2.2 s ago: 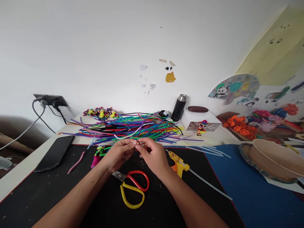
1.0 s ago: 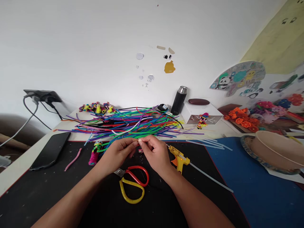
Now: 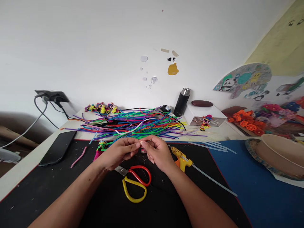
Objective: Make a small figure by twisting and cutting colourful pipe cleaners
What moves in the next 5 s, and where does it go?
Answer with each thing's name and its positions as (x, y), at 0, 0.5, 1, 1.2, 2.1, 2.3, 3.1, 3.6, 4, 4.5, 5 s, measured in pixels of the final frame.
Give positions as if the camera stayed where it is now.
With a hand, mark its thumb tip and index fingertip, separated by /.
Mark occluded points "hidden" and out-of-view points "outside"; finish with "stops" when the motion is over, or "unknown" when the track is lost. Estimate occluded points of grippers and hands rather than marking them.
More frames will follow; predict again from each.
pale beige pipe cleaner: (141, 144) (140, 144) (140, 145) (141, 144) (136, 135) (141, 138) (123, 170) (120, 173) (119, 174) (125, 163) (123, 165)
left hand: (142, 143)/(136, 151) (144, 144)/(139, 151) (145, 143)/(139, 151) (144, 143)/(138, 150) (139, 135)/(136, 137) (141, 140)/(139, 141) (147, 144)/(144, 148) (148, 145)/(144, 151) (147, 147)/(144, 152) (144, 142)/(141, 147) (143, 145)/(141, 148)
right hand: (142, 142)/(142, 144) (141, 142)/(144, 145) (142, 143)/(145, 145) (142, 143)/(145, 145) (146, 137)/(145, 141) (145, 138)/(144, 141) stops

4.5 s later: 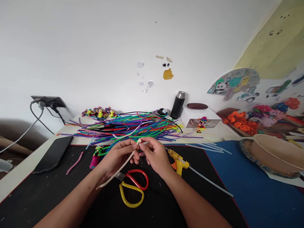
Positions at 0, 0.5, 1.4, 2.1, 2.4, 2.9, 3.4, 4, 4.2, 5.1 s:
pale beige pipe cleaner: (122, 167) (120, 169) (120, 170) (119, 168) (119, 168) (119, 167) (110, 171) (110, 173) (109, 174) (117, 162)
left hand: (140, 145)/(137, 150) (140, 148)/(138, 151) (141, 148)/(138, 153) (137, 150)/(136, 152) (138, 149)/(136, 153) (137, 149)/(135, 152) (139, 147)/(136, 152) (140, 148)/(136, 153) (139, 147)/(136, 152) (135, 142)/(133, 149)

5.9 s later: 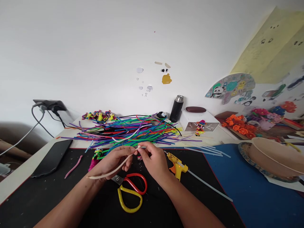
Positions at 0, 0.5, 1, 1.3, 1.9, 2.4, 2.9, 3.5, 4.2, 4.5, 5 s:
pale beige pipe cleaner: (117, 168) (117, 168) (117, 169) (117, 168) (118, 170) (117, 170) (117, 169) (115, 170) (109, 153) (112, 155) (115, 160)
left hand: (136, 150)/(131, 161) (136, 149)/(132, 160) (136, 150)/(132, 160) (137, 150)/(134, 158) (137, 152)/(137, 157) (137, 151)/(137, 157) (138, 149)/(135, 155) (136, 145)/(133, 151) (117, 133)/(119, 135) (122, 135)/(123, 140) (129, 138)/(128, 145)
right hand: (139, 148)/(138, 146) (140, 149)/(136, 148) (140, 150)/(136, 149) (140, 149)/(136, 149) (140, 148)/(137, 150) (140, 148)/(136, 150) (138, 148)/(137, 145) (140, 147)/(138, 147) (132, 162)/(131, 163) (141, 158)/(141, 156) (138, 163)/(139, 159)

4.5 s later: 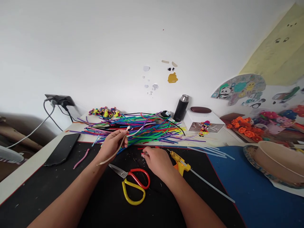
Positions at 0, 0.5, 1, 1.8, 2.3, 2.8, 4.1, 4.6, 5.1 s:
pale beige pipe cleaner: (117, 150) (121, 154) (123, 154) (130, 155) (129, 153) (130, 142) (142, 144) stops
left hand: (128, 131)/(128, 136) (135, 135)/(133, 141) (132, 134)/(132, 139) (137, 140)/(137, 144) (136, 139)/(138, 144) (136, 136)/(136, 143) (141, 146)/(142, 149) (140, 146)/(142, 148) (142, 145)/(141, 151)
right hand: (145, 154)/(144, 153) (142, 159)/(142, 155) (145, 141)/(149, 147) (140, 144)/(141, 150) (137, 149)/(140, 150) (136, 149)/(139, 157) (138, 148)/(145, 158) stops

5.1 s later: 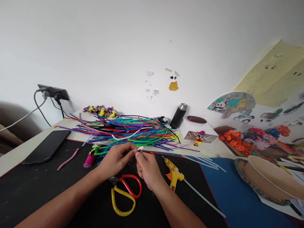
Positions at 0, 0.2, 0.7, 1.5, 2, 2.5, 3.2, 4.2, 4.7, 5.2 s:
pale beige pipe cleaner: (138, 149) (138, 149) (136, 148) (135, 147) (136, 148) (137, 149) (134, 144) (135, 146) (136, 146) (137, 147)
left hand: (138, 150)/(136, 156) (138, 149)/(134, 157) (136, 146)/(133, 153) (131, 145)/(134, 148) (132, 147)/(136, 148) (132, 148)/(137, 148) (133, 144)/(132, 147) (137, 146)/(133, 152) (137, 146)/(133, 153) (135, 150)/(136, 150)

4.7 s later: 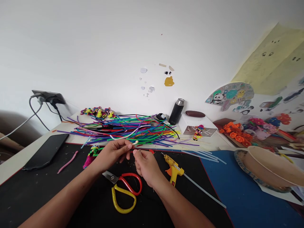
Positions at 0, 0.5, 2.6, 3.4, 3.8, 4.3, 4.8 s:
pale beige pipe cleaner: (133, 144) (135, 146) (136, 146) (135, 148) (127, 142) (113, 160) (113, 159)
pink lighter: (137, 150) (137, 152) hidden (145, 149) (139, 151) (132, 153) (130, 161)
left hand: (134, 144)/(131, 152) (132, 148)/(134, 148) (133, 149)/(135, 152) (136, 151)/(137, 157) (131, 142)/(130, 146) (127, 140)/(127, 143) (125, 140)/(125, 142)

